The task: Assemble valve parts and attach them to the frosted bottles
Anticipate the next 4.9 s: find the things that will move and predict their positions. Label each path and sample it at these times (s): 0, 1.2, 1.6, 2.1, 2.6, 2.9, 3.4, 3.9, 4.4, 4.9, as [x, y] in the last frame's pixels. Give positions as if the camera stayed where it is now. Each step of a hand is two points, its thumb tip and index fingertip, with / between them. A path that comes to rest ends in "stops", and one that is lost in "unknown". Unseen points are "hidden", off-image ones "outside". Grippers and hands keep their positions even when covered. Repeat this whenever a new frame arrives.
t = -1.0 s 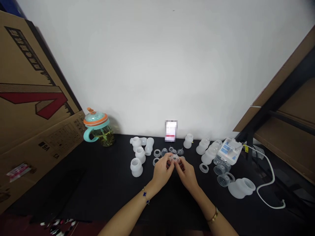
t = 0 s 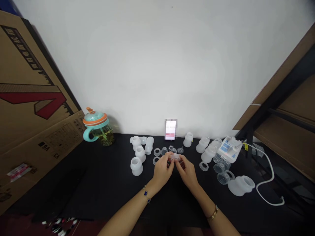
left hand: [173, 159]/[174, 154] [174, 158]/[175, 159] stops

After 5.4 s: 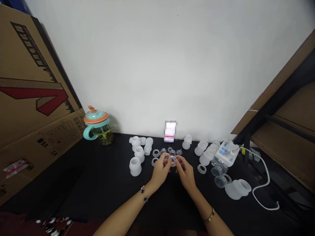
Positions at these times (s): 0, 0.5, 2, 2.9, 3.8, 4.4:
right hand: [176, 161]/[174, 158] [177, 161]/[175, 157] [178, 161]/[174, 156] [174, 162]/[173, 156] [175, 162]/[172, 165] [174, 162]/[172, 161]

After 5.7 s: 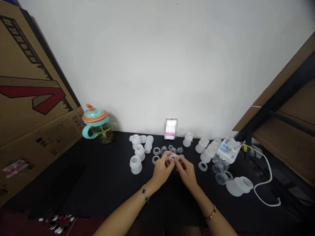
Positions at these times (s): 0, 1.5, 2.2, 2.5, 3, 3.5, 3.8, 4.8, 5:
right hand: [175, 160]/[173, 159] [173, 162]/[172, 160] [178, 157]/[173, 156] [177, 158]/[172, 157] [181, 157]/[178, 153] [179, 160]/[177, 154] stops

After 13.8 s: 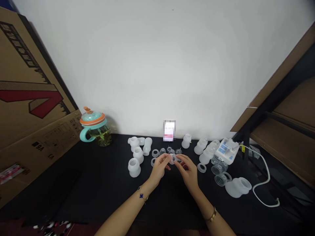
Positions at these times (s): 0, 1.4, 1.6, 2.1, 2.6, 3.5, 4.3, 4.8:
left hand: [172, 156]/[173, 160] [177, 164]/[176, 160] [177, 164]/[176, 160] [177, 165]/[176, 161] [177, 165]/[176, 161] [176, 162]/[176, 160] [172, 156]/[174, 159] [176, 161]/[175, 158]

